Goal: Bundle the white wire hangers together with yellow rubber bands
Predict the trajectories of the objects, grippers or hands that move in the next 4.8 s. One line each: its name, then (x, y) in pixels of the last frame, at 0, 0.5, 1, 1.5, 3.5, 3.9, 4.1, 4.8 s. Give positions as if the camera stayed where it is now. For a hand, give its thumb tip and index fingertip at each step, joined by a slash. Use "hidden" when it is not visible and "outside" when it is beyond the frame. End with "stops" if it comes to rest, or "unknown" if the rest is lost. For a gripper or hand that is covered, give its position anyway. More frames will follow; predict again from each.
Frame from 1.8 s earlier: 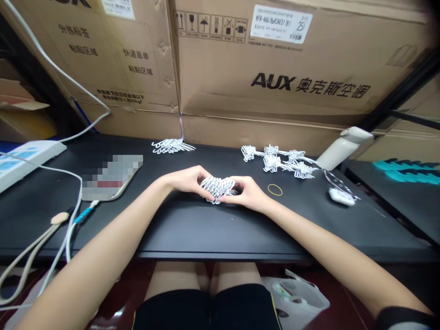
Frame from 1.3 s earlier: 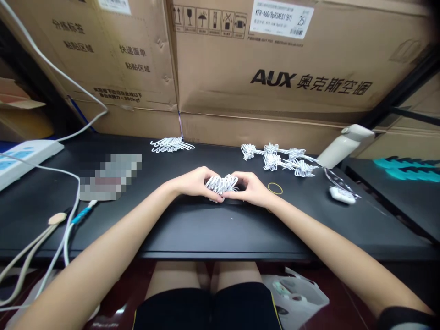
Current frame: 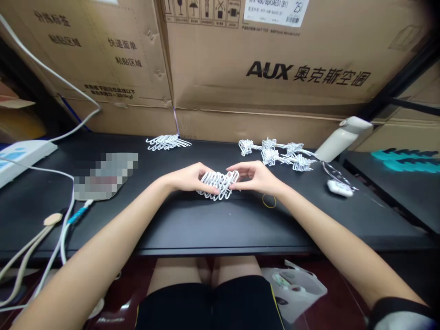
bunch of white wire hangers: (218, 184) (219, 185) (217, 185) (220, 183) (230, 170) (228, 170) (227, 170) (238, 172)
right hand: (232, 192)/(226, 173) (229, 199)/(223, 181) (220, 197)/(225, 184) (226, 188)/(232, 176) (233, 173)/(229, 158) (230, 172)/(228, 154) (228, 172)/(226, 153) (231, 173)/(230, 157)

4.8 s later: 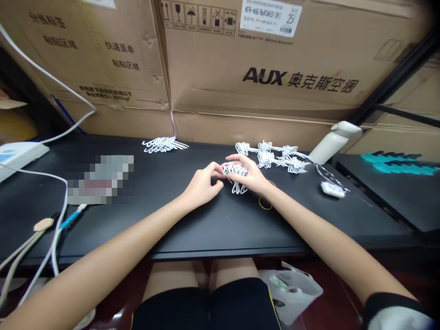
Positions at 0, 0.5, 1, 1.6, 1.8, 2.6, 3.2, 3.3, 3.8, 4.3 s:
bunch of white wire hangers: (235, 175) (234, 181) (234, 182) (229, 177) (225, 173) (224, 176) (222, 176) (222, 175) (219, 176) (216, 176)
left hand: (221, 182)/(225, 174) (229, 183)/(227, 171) (230, 187)/(231, 174) (228, 181)/(228, 170) (226, 177)/(226, 168) (226, 177)/(226, 166) (229, 184)/(229, 172) stops
right hand: (228, 176)/(227, 160) (231, 189)/(218, 165) (228, 189)/(220, 161) (232, 193)/(231, 172) (231, 183)/(230, 165) (233, 181)/(230, 168) (229, 185)/(227, 174) (228, 185)/(228, 174) (229, 188)/(227, 175) (227, 187)/(222, 170)

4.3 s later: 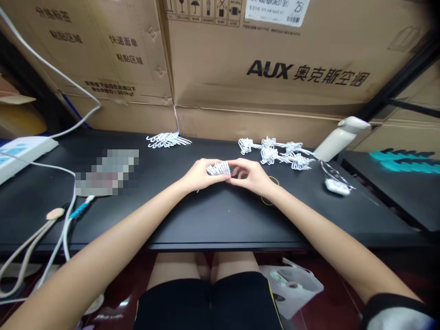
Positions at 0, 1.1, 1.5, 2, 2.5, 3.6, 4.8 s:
bunch of white wire hangers: (219, 171) (216, 169) (214, 168) (214, 173) (215, 174) (235, 154) (225, 163)
left hand: (231, 178)/(229, 168) (229, 175)/(229, 165) (225, 162)/(224, 159) (219, 154)/(224, 158) unknown
right hand: (229, 182)/(225, 165) (229, 181)/(223, 173) (227, 178)/(220, 169) (220, 183)/(218, 156) (219, 179)/(213, 158) (236, 158)/(235, 159) (221, 188)/(216, 175)

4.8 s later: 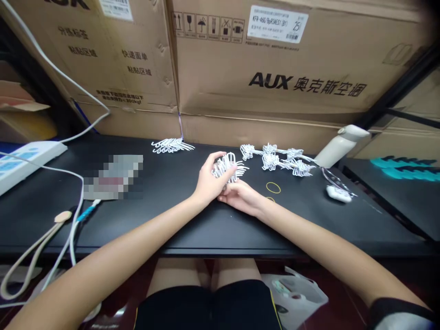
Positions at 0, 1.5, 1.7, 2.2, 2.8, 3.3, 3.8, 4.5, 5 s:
bunch of white wire hangers: (228, 169) (217, 172) (218, 175) (225, 175) (224, 183) (223, 183) (220, 185) (221, 184) (216, 180)
left hand: (236, 168)/(228, 157) (219, 158)/(215, 161) (223, 161)/(219, 161) (235, 178)/(235, 164) (224, 200)/(233, 167) (220, 199)/(228, 188) (223, 194)/(225, 188) (230, 193)/(230, 183) (229, 176)/(227, 178)
right hand: (224, 194)/(219, 181) (219, 182)/(212, 182) (218, 187)/(213, 187) (233, 181)/(231, 165) (235, 180)/(233, 173) (234, 180)/(230, 171) (231, 188)/(228, 176) (231, 187)/(231, 175) (231, 180)/(233, 170)

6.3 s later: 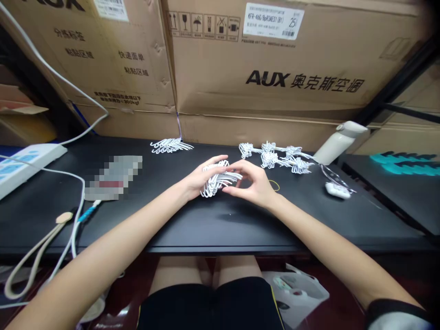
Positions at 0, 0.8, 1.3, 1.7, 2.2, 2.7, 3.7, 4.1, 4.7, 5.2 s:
yellow rubber band: (268, 202) (268, 202) (268, 202) (268, 202) (268, 202) (268, 202) (268, 202) (268, 202) (251, 193) (246, 163)
left hand: (228, 168)/(229, 159) (227, 164)/(227, 159) (227, 164)/(227, 167) (229, 167)/(227, 166) (230, 172)/(227, 163) (227, 163)/(228, 161) (228, 169)/(226, 165) (222, 164)/(220, 163) (220, 162)/(219, 163) (220, 158)/(219, 161)
right hand: (226, 188)/(225, 171) (232, 174)/(225, 172) (226, 183)/(224, 182) (227, 182)/(222, 181) (229, 183)/(222, 182) (226, 184)/(221, 173) (225, 183)/(222, 181) (256, 162)/(256, 166) (256, 190)/(256, 191) (251, 159)/(249, 155)

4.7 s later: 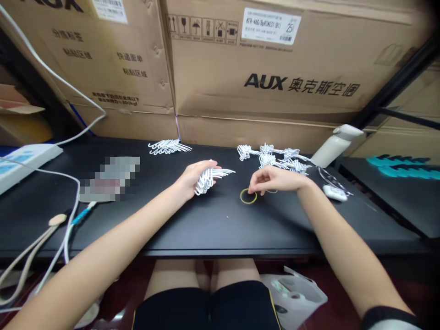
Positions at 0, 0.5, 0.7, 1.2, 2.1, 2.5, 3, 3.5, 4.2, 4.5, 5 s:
yellow rubber band: (248, 195) (244, 165) (245, 166) (230, 178) (220, 175) (216, 176) (215, 180) (221, 180) (226, 181) hidden hidden
left hand: (218, 164)/(217, 165) (218, 161)/(217, 163) (218, 161)/(218, 163) (222, 164)/(222, 163) (206, 157)/(205, 159) (206, 157)/(205, 159) (206, 159)/(206, 161) (213, 158)/(214, 161) (223, 163)/(221, 166) (228, 170)/(223, 166) (226, 179)/(224, 169)
right hand: (254, 192)/(254, 193) (249, 161)/(246, 158) (242, 171)/(243, 164) (220, 184)/(227, 175) (224, 183)/(224, 178) (224, 185)/(217, 181) (221, 190)/(215, 191) (225, 181)/(224, 180) (227, 186)/(224, 184) (227, 184)/(226, 183) (227, 182)/(225, 183)

